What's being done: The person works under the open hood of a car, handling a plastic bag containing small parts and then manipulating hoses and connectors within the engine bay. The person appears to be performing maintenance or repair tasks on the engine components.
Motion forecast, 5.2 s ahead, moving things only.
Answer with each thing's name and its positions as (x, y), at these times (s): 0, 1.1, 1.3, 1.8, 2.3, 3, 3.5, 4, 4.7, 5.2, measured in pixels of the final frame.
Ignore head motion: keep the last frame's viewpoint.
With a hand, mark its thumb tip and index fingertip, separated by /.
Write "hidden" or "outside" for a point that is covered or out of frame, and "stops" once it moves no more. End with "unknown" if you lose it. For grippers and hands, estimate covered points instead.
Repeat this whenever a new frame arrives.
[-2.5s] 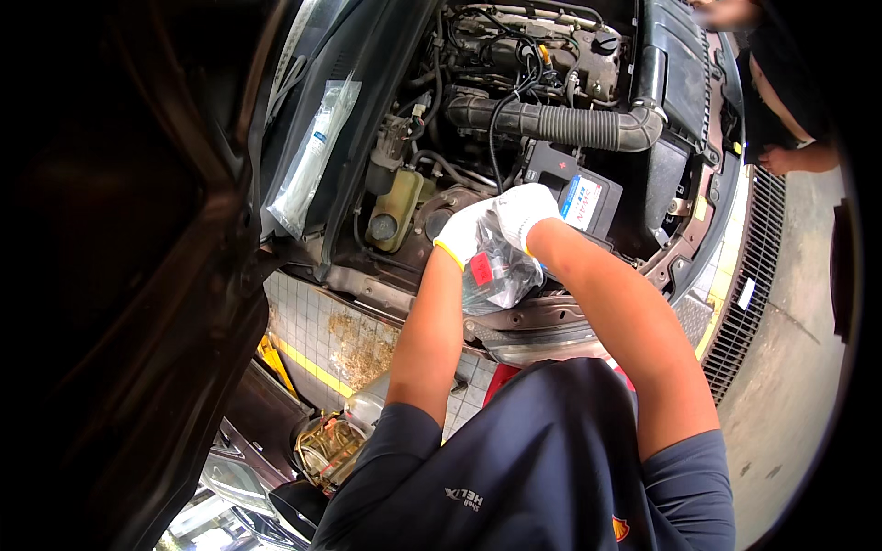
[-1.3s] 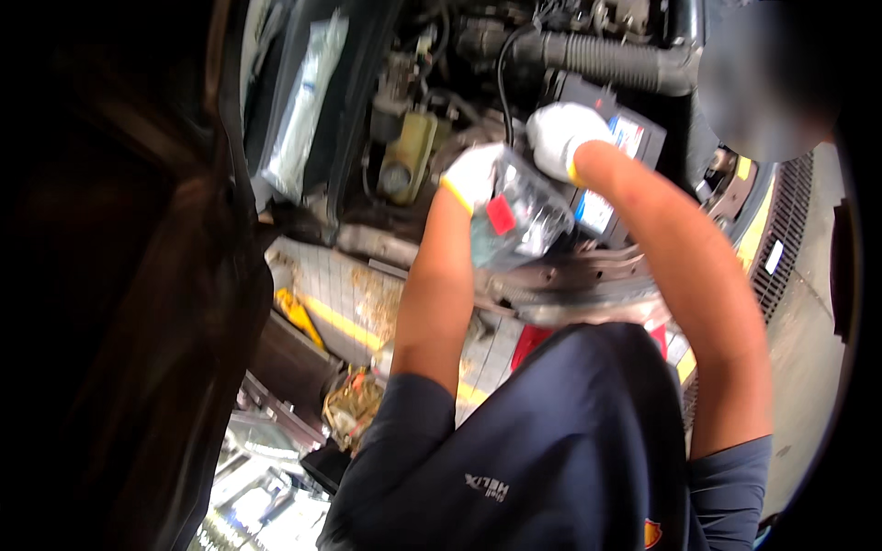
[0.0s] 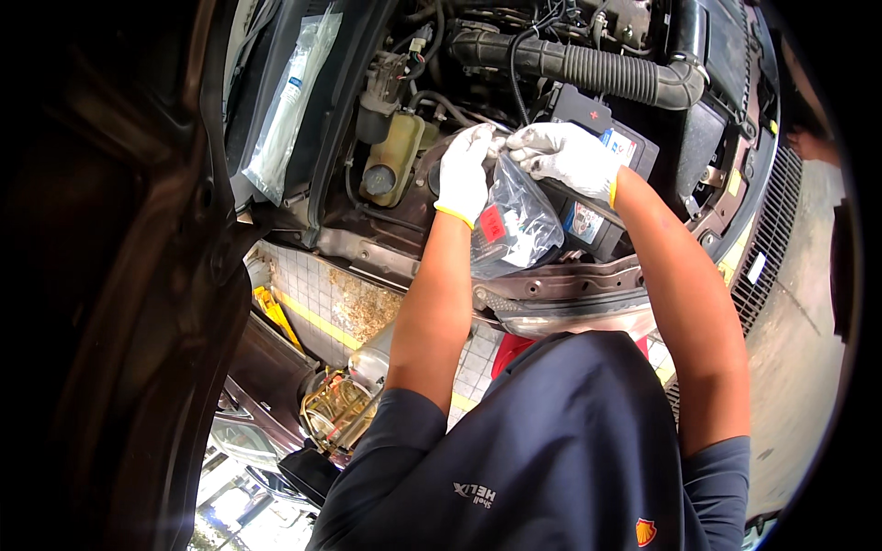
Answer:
white zip tie: (499, 139) (516, 136) (509, 139) (519, 133) (528, 138) (526, 138) (522, 140) (516, 139) (524, 141) (525, 138)
left hand: (484, 132)/(491, 127) (507, 139)/(505, 124) (497, 136)/(486, 124) (516, 142)/(505, 130) (519, 148)/(514, 133) (519, 148)/(514, 133) (517, 150)/(516, 134) (512, 151)/(502, 133) (517, 155)/(517, 139) (516, 157)/(519, 139)
right hand: (532, 170)/(508, 147) (531, 161)/(521, 164) (520, 155)/(517, 149) (532, 146)/(522, 138) (537, 150)/(531, 134) (534, 151)/(528, 133) (527, 151)/(526, 142) (529, 152)/(525, 143) (525, 155)/(532, 148) (525, 147)/(534, 146)

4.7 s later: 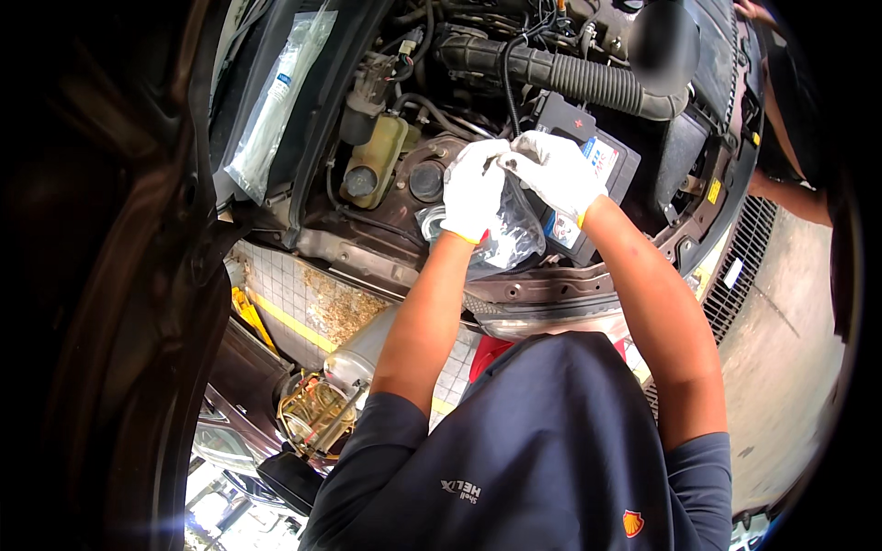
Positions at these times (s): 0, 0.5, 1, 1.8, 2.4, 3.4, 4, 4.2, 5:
control module in clear plastic bag: (506, 229) (506, 228) (506, 227) (509, 227) (504, 229) (499, 228) (488, 230) stops
white zip tie: (507, 147) (508, 144) (500, 137) (503, 137) (509, 139) hidden (480, 151) (475, 152) (469, 145)
left hand: (500, 161)/(500, 145) (499, 163)/(502, 145) (495, 155)/(494, 137) (501, 151)/(490, 128) (498, 154)/(500, 136) (493, 155)/(489, 151) (491, 161)/(485, 157) (486, 163)/(485, 157) (476, 158)/(476, 150)
right hand: (508, 161)/(515, 154) (509, 153)/(517, 152) (505, 143)/(508, 138) (505, 145)/(512, 143) (508, 137)/(509, 144) (466, 135)/(474, 133) (478, 129)/(482, 131) (470, 133)/(471, 132) (477, 129)/(483, 123)

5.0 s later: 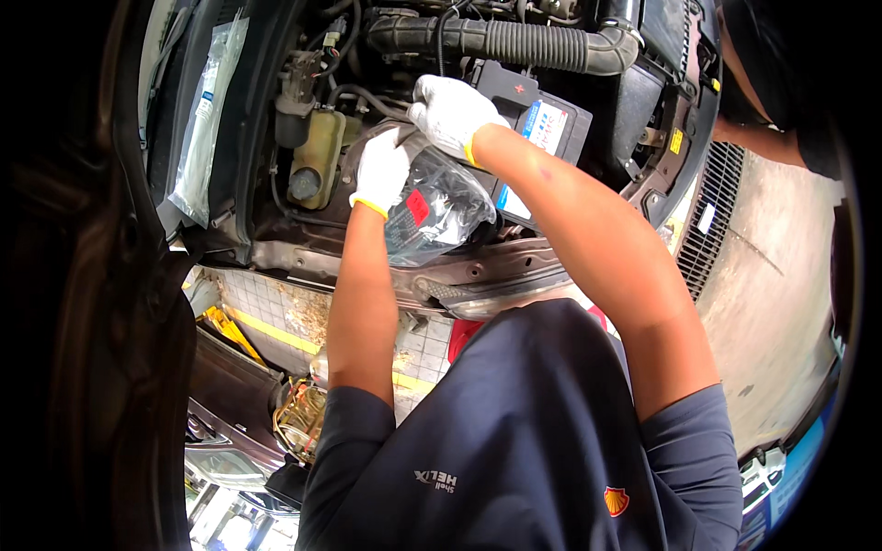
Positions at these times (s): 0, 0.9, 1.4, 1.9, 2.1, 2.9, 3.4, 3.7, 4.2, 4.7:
control module in clear plastic bag: (438, 205) (444, 220) (445, 197) (410, 173) (394, 162) (435, 306) (515, 304) (408, 258) (397, 207) (380, 178)
black corrugated cable: (440, 50) (440, 50) (440, 50) (440, 50) (458, 225) (464, 330) (465, 479) (465, 479) (451, 214) (420, 173)
left hand: (419, 139)/(419, 130) (421, 165)/(425, 150) (438, 246)/(407, 201) (373, 210)/(370, 179) (346, 209)/(338, 173) (468, 284)/(385, 281) (465, 280)/(386, 221) (353, 232)/(360, 203) (325, 193)/(332, 165) (351, 181)/(353, 163)
right hand: (413, 110)/(421, 102) (367, 105)/(365, 116) (504, 237)/(498, 196) (474, 198)/(475, 174) (460, 161)/(466, 182) (464, 324)/(434, 290) (546, 297)/(527, 281) (404, 228)/(384, 200) (465, 229)/(468, 201) (401, 221)/(420, 198)

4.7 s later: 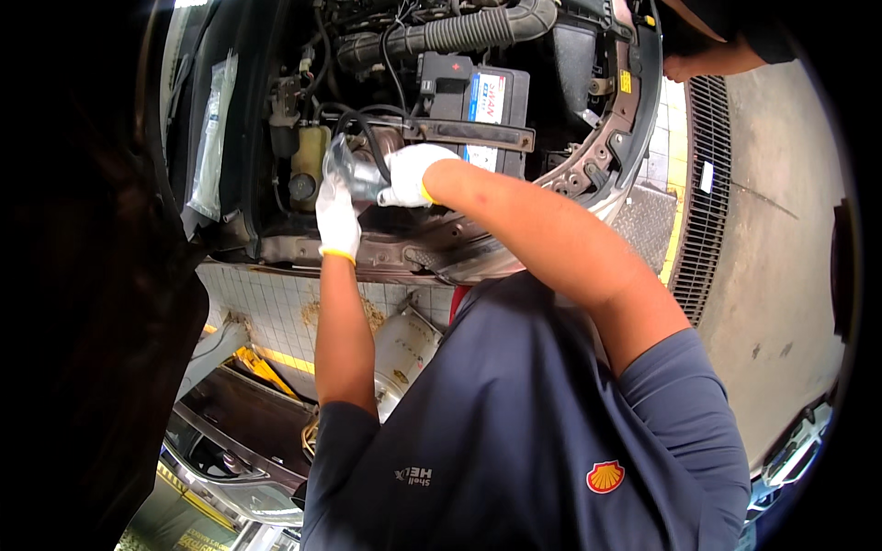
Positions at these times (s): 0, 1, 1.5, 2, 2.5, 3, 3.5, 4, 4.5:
control module in clear plastic bag: (358, 172) (380, 182) (380, 172) (381, 167) (382, 157) (372, 171) (385, 163) (374, 168) (385, 170)
black corrugated cable: (369, 141) (418, 182) (415, 153) (361, 172) (364, 169) (346, 201) (369, 168) (356, 202) (381, 203)
left hand: (336, 181)/(337, 168) (330, 174)/(355, 171) (335, 160)/(361, 153) (366, 164)/(368, 148) (389, 168)/(378, 143) (369, 180)/(360, 161) (375, 165)/(363, 140) (366, 173)/(355, 146) (383, 183)/(364, 149)
right hand: (377, 200)/(395, 182) (376, 237)/(363, 208) (379, 205)/(370, 178) (399, 200)/(398, 200) (400, 198)/(399, 193) (401, 197)/(400, 194) (405, 191)/(410, 189) (387, 205)/(391, 207) (418, 221)/(415, 206)

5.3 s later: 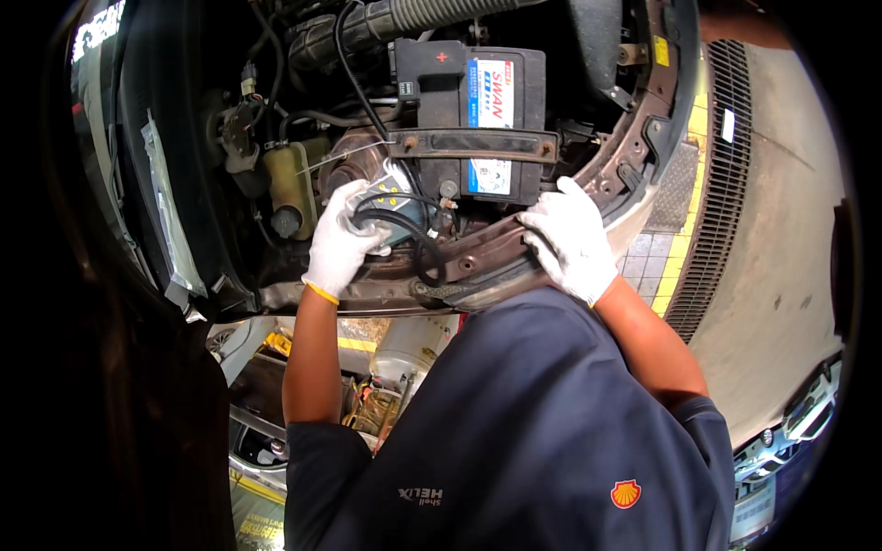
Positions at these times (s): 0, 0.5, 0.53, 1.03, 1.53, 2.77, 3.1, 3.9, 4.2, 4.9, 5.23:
control module in clear plastic bag: (389, 209) (394, 213) (395, 209) (376, 221) (389, 207) (406, 180) (424, 173) (428, 189) (418, 190) (406, 211) (406, 211)
black corrugated cable: (416, 234) (433, 235) (436, 233) (388, 221) (414, 206) (452, 156) (470, 162) (473, 171) (468, 172) (436, 215) (441, 210)
left hand: (389, 232)/(370, 184) (402, 245)/(375, 193) (402, 245)/(376, 192) (347, 232)/(333, 198) (375, 207)/(374, 162) (407, 176)/(380, 156) (430, 190)/(411, 157) (416, 202)/(414, 202) (388, 204)/(383, 196) (408, 244)/(406, 241) (443, 230)/(430, 215)
right hand: (534, 237)/(529, 216) (539, 240)/(530, 218) (539, 240)/(530, 218) (536, 233)/(527, 214) (536, 230)/(527, 213) (443, 214)/(433, 208) (440, 226)/(437, 218) (511, 211)/(498, 204) (471, 220)/(475, 220) (440, 197)/(458, 198) (443, 203)/(459, 190)

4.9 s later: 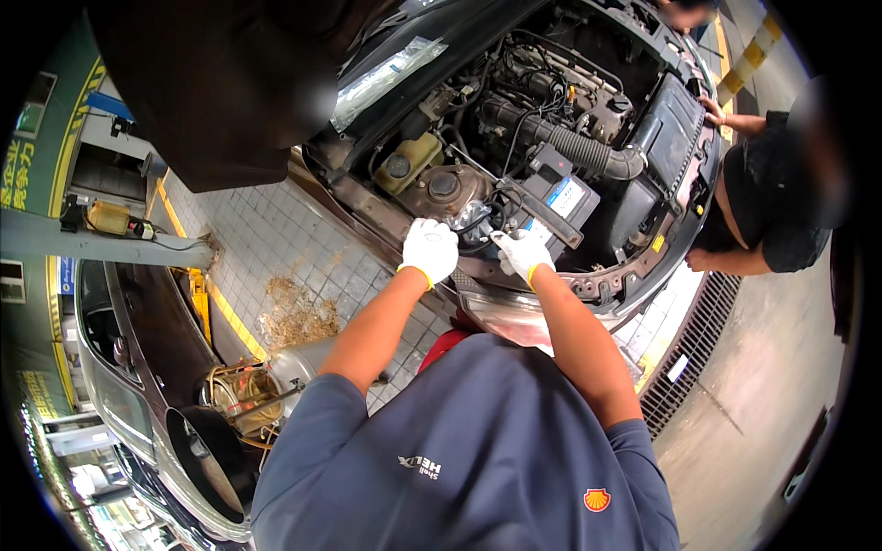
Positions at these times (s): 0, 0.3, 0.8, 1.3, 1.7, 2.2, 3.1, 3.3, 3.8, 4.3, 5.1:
black corrugated cable: (485, 241) (490, 240) (495, 252) stops
left hand: (454, 244)/(450, 245) (484, 251)/(479, 241) (475, 244)/(476, 239) (439, 85)/(429, 73) (431, 41)/(425, 40) (415, 21)/(412, 19) (444, 24)/(448, 17) (469, 34)/(466, 23) (523, 40)/(523, 31) (517, 101)/(504, 107) (488, 141)/(482, 144)
right hand: (495, 233)/(501, 245) (488, 243)/(498, 247) (497, 255)/(502, 252) (545, 264)/(543, 260) (559, 287)/(556, 285) (558, 289)/(556, 286) (556, 290)/(553, 286) (556, 292)/(553, 290) (555, 295)/(554, 290) (557, 313)/(554, 305) (575, 311)/(571, 307)

